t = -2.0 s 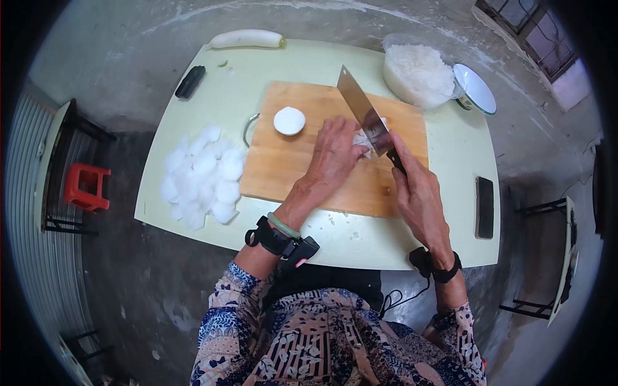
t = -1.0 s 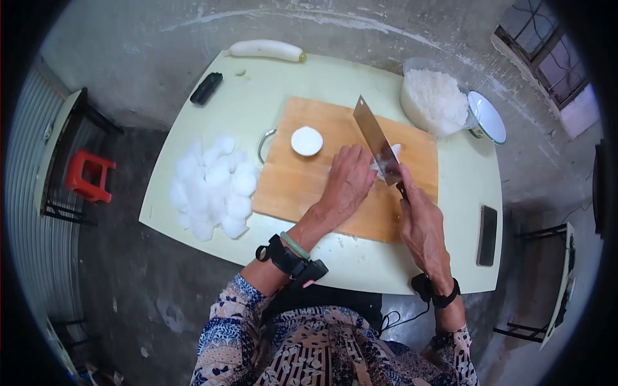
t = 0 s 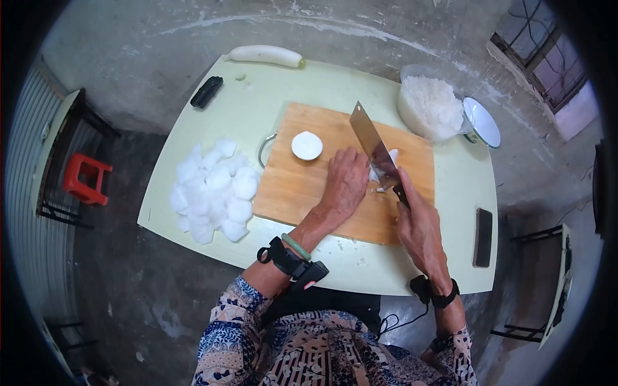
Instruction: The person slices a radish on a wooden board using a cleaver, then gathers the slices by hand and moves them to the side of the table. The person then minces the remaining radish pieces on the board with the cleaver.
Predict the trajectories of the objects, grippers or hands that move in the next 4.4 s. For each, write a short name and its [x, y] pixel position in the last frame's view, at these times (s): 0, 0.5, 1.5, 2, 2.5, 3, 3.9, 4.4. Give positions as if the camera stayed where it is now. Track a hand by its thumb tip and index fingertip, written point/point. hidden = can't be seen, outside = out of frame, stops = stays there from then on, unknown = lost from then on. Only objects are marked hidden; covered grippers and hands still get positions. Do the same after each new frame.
steel cleaver with black handle: [379, 152] [379, 151] [367, 147] [375, 146] [371, 147] [374, 150] [360, 153] [360, 153]
right hand: [404, 207]/[405, 166] [403, 205]/[404, 164] [394, 203]/[392, 163] [399, 203]/[399, 163] [396, 204]/[395, 165] [401, 205]/[399, 166] [390, 205]/[387, 166] [390, 205]/[386, 167]

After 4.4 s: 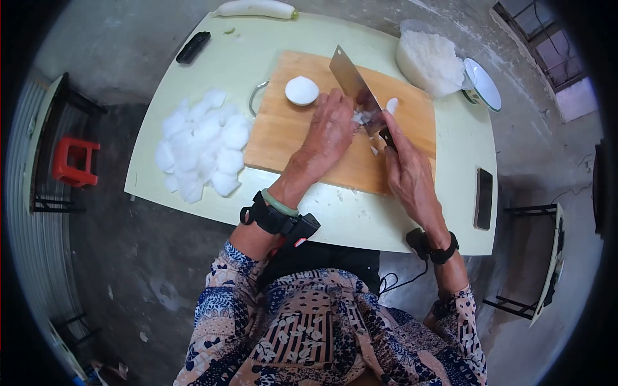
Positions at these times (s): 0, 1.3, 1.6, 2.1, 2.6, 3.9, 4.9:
steel cleaver with black handle: [360, 96] [374, 98] [364, 97] [371, 96] [368, 100] [368, 101] [352, 94]
left hand: [353, 122]/[350, 114] [348, 121]/[345, 115] [347, 117]/[347, 114] [341, 115]/[343, 113] [347, 138]/[345, 112] [344, 122]/[340, 114] [345, 120]/[344, 111]
right hand: [392, 153]/[389, 111] [402, 158]/[402, 114] [395, 155]/[391, 112] [398, 155]/[398, 111] [395, 158]/[395, 116] [397, 160]/[396, 116] [381, 151]/[375, 113]

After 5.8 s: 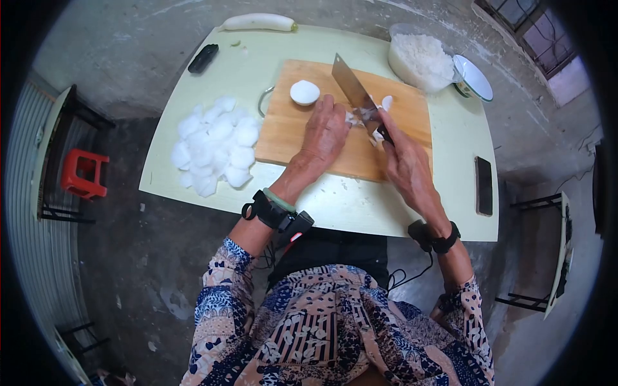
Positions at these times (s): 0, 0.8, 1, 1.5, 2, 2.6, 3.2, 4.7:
steel cleaver with black handle: [360, 99] [348, 95] [361, 93] [366, 94] [391, 96] [437, 100] [437, 115] [415, 120]
bunch of small chopped radish pieces: [355, 119] [355, 119] [355, 119] [355, 119] [372, 121] [383, 129] stops
half-moon radish slice: [387, 102] [387, 102] [387, 102] [387, 102] [387, 102] [387, 102] hidden [349, 93]
left hand: [346, 125]/[341, 114] [340, 122]/[337, 118] [342, 122]/[340, 119] [331, 137]/[336, 117] [355, 125]/[353, 119] [383, 104]/[378, 100] [393, 106]/[391, 97] [365, 119]/[363, 107]
right hand: [387, 147]/[381, 111] [377, 141]/[372, 105] [386, 144]/[382, 106] [390, 144]/[389, 106] [411, 148]/[412, 111] [445, 156]/[455, 125] [443, 168]/[454, 139] [432, 174]/[436, 144]

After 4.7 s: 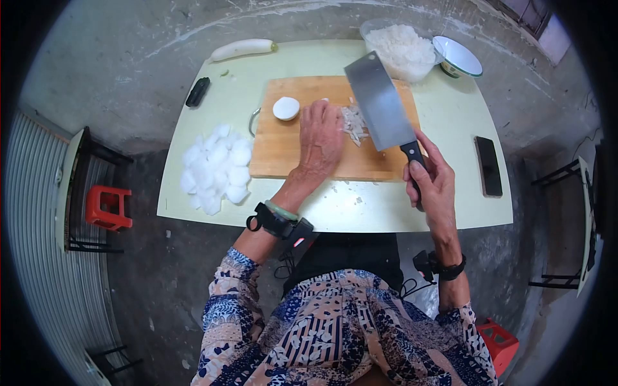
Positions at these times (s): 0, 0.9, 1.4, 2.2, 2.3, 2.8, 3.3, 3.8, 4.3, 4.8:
steel cleaver with black handle: [385, 112] [404, 133] [409, 131] [417, 131] stops
bunch of small chopped radish pieces: [353, 124] [356, 113] [353, 112] [365, 140] [365, 140] [365, 140] [365, 141] [365, 142] [365, 142] [369, 138]
left hand: [342, 122]/[338, 111] [370, 147]/[377, 120] [373, 143]/[373, 120] [378, 121]/[385, 111] [379, 119]/[386, 110] [342, 126]/[350, 113] [389, 143]/[382, 124] [365, 123]/[367, 122] [355, 149]/[349, 142] [373, 146]/[369, 124]
right hand: [412, 163]/[414, 132] [418, 176]/[426, 155] [417, 177]/[431, 155] [421, 177]/[431, 157] stops

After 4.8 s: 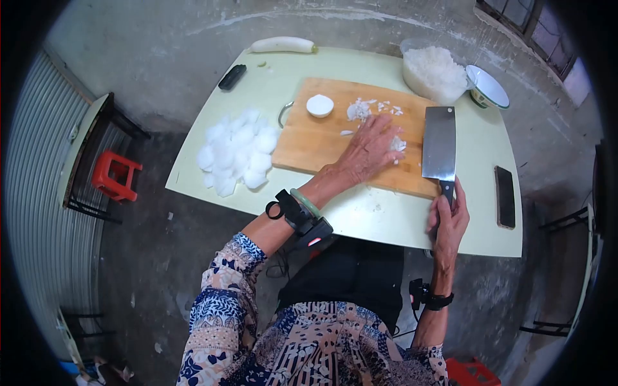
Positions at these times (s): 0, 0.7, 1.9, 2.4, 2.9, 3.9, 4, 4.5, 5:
steel cleaver with black handle: [440, 152] [414, 139] [398, 127] [404, 123] [399, 125] [398, 126] [400, 124] [395, 126] [403, 125]
left hand: [399, 155]/[398, 133] [397, 163]/[395, 134] [395, 155]/[388, 137] [393, 156]/[383, 137] [393, 152]/[386, 137] [394, 151]/[388, 138] [392, 147]/[387, 137] [389, 144]/[386, 139] [389, 142]/[392, 132]
right hand: [441, 196]/[452, 176] [435, 191]/[437, 157] [423, 173]/[420, 138] [426, 174]/[426, 137] [424, 172]/[422, 136] [424, 171]/[420, 137] [426, 172]/[422, 137] [420, 172]/[417, 135] [426, 172]/[424, 137]

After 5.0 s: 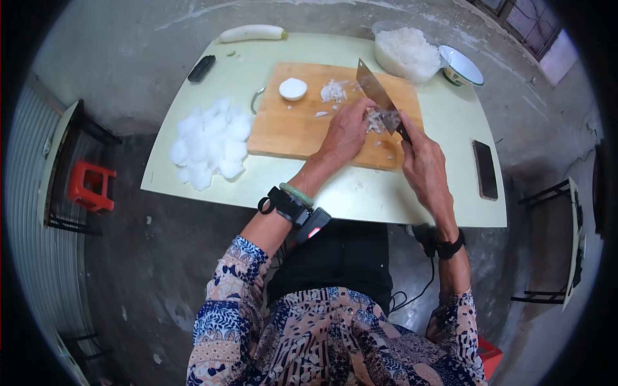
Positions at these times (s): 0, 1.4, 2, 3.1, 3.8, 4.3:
left hand: [367, 120]/[370, 110] [363, 121]/[360, 118] stops

